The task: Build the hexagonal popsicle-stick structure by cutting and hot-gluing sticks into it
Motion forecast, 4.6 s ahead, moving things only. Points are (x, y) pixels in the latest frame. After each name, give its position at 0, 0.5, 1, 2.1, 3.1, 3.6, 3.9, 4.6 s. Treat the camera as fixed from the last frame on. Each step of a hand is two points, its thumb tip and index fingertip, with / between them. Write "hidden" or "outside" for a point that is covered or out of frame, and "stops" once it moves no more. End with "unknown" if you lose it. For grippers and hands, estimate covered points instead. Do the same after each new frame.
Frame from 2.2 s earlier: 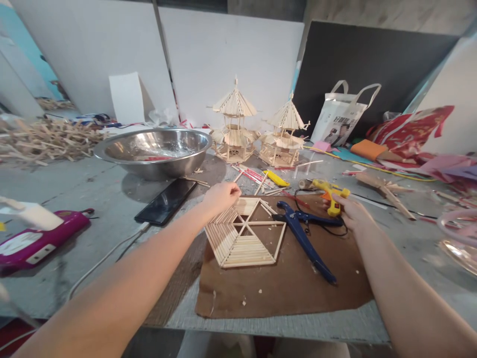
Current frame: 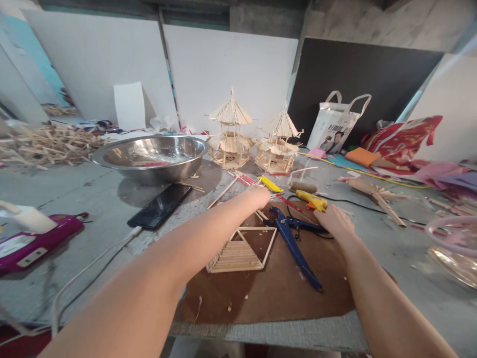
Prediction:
yellow hot glue gun: (313, 201) (320, 195) (320, 195) (327, 193) (327, 199) stops
right hand: (316, 211)/(320, 208) (320, 202)/(329, 204) (321, 205)/(327, 203) (322, 204)/(332, 202) (272, 221)/(269, 226) (299, 206)/(300, 195) (296, 210)/(292, 207) (297, 208)/(292, 208)

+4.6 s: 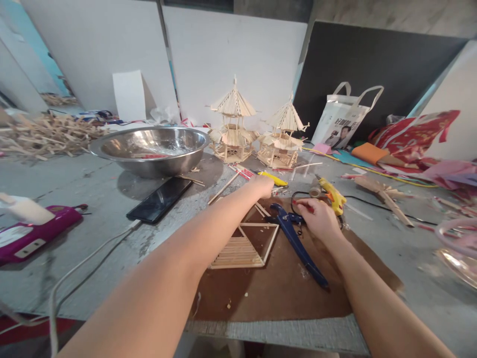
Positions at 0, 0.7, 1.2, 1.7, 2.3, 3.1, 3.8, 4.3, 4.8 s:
long wooden stick: (224, 188) (222, 187) hidden hidden (237, 173) (260, 178) (240, 183) (244, 185) (244, 185)
clear plastic bag of wrapped sticks: (155, 151) (155, 151) (155, 151) (155, 151) (155, 151) (155, 151) (155, 151) (155, 151) (168, 152)
left hand: (271, 197)/(277, 195) (234, 182)/(233, 182) (239, 185)/(244, 184) (235, 187)/(231, 182) (240, 176)/(237, 182) (263, 189)/(262, 191) (234, 165)/(236, 163) (188, 142)/(190, 144) (168, 160)/(159, 159)
right hand: (300, 205)/(295, 204) (299, 207)/(293, 207) (298, 208)/(294, 208) (298, 208)/(294, 208) (298, 207)/(293, 207) (275, 223)/(272, 228) (281, 221)/(278, 223) stops

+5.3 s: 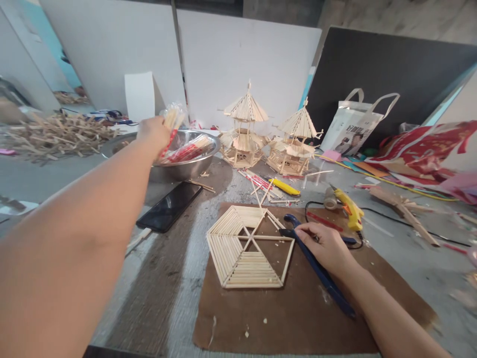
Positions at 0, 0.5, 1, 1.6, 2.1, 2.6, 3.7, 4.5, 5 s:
clear plastic bag of wrapped sticks: (172, 127) (172, 103) (170, 133) (168, 159) stops
red and clear stick wrapper: hidden hidden (258, 178) (258, 178) (258, 175) (260, 134) (296, 220) (246, 177) (265, 212)
long wooden stick: hidden hidden hidden hidden hidden hidden (320, 214) (314, 206) (304, 213)
long wooden stick: hidden hidden hidden hidden hidden hidden hidden (258, 168) (302, 216)
left hand: (170, 127)/(163, 129) (165, 104)/(156, 98) (212, 145)/(210, 139) (242, 179)/(246, 176) (239, 167)/(240, 169) (254, 153)/(247, 156) (282, 226)/(271, 239) (231, 178)/(236, 183) (262, 213)/(260, 201)
right hand: (299, 232)/(294, 235) (301, 230)/(296, 232) (301, 230)/(295, 233) (300, 230)/(295, 233) (300, 230)/(295, 233) (304, 225)/(298, 227) (343, 205)/(333, 209) (359, 208)/(356, 205) (333, 211)/(330, 206)

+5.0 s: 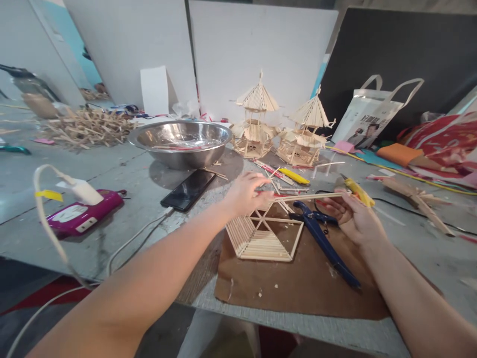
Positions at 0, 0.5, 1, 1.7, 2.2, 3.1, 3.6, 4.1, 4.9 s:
long wooden stick: (312, 196) (300, 172) (291, 163) (293, 166) (284, 163) (303, 170) (310, 199) (306, 204) (310, 202)
long wooden stick: (309, 199) (302, 175) (290, 168) (292, 172) (287, 168) (305, 175) (293, 178) (272, 180) hidden
left hand: (272, 194)/(270, 184) (265, 185)/(264, 190) (261, 181)/(260, 188) (261, 183)/(261, 189) (260, 181)/(259, 189) (277, 192)/(276, 200) (269, 190)/(268, 197) (256, 183)/(262, 175) (282, 214)/(280, 217)
right hand: (341, 195)/(338, 190) (310, 209)/(299, 201) (276, 243)/(270, 222) (284, 245)/(287, 252) (294, 241)/(296, 257) (316, 197)/(313, 188) (321, 195)/(315, 196) (309, 205)/(306, 202) (313, 201)/(307, 199)

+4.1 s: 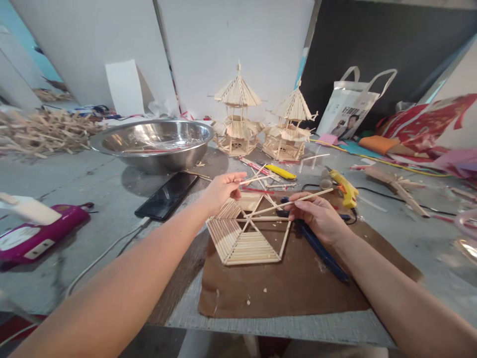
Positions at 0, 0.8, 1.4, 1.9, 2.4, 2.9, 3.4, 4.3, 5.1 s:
long wooden stick: (292, 202) (297, 200) (268, 180) (272, 219) (270, 219) (270, 220) (270, 220) (271, 220) (281, 210)
left hand: (240, 184)/(246, 175) (268, 215)/(267, 218) (262, 200)/(259, 205) (265, 229)/(265, 231) (254, 227)/(253, 231) (251, 229)/(250, 235) (254, 231)/(252, 234) (258, 231)/(253, 235) (262, 212)/(259, 220)
right hand: (296, 203)/(292, 200) (299, 199)/(293, 197) (296, 206)/(295, 207) (287, 224)/(279, 221) (287, 225)/(286, 227) (285, 229)/(285, 233) (285, 228)/(285, 233) (285, 228)/(286, 232) (294, 210)/(291, 208)

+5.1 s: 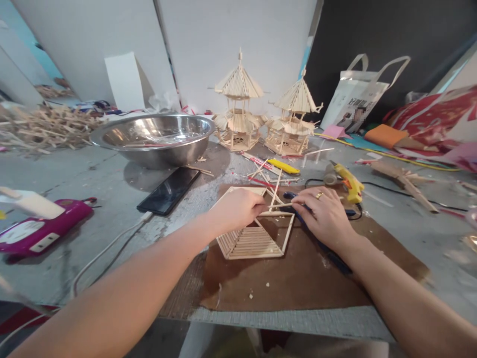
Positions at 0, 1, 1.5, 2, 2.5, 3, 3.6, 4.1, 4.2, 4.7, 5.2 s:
blue pipe cutter: (321, 244) (306, 181) (306, 172) (315, 181) (325, 185) (331, 188) (300, 194) (291, 206) stops
long wooden stick: (283, 205) (268, 145) (261, 126) (281, 140) (282, 137) (274, 142) (310, 143) (326, 168) (325, 168) (324, 166) (320, 163)
left hand: (264, 207)/(261, 215) (255, 178)/(254, 187) (250, 171)/(255, 175) (265, 183)/(266, 189) (270, 184)/(274, 189) (262, 178)/(264, 188) (270, 189)/(266, 203) (274, 201)/(273, 215) (274, 202)/(274, 215) (276, 200)/(275, 212) (279, 198)/(265, 215)
right hand: (297, 205)/(294, 203) (312, 197)/(314, 194) (313, 211)/(310, 200) (306, 214)/(311, 215) (307, 217)/(296, 207) (307, 213)/(300, 192) (301, 212)/(301, 186) (297, 222)/(290, 197) (297, 222)/(290, 196) (299, 222)/(290, 198) (301, 222)/(291, 199)

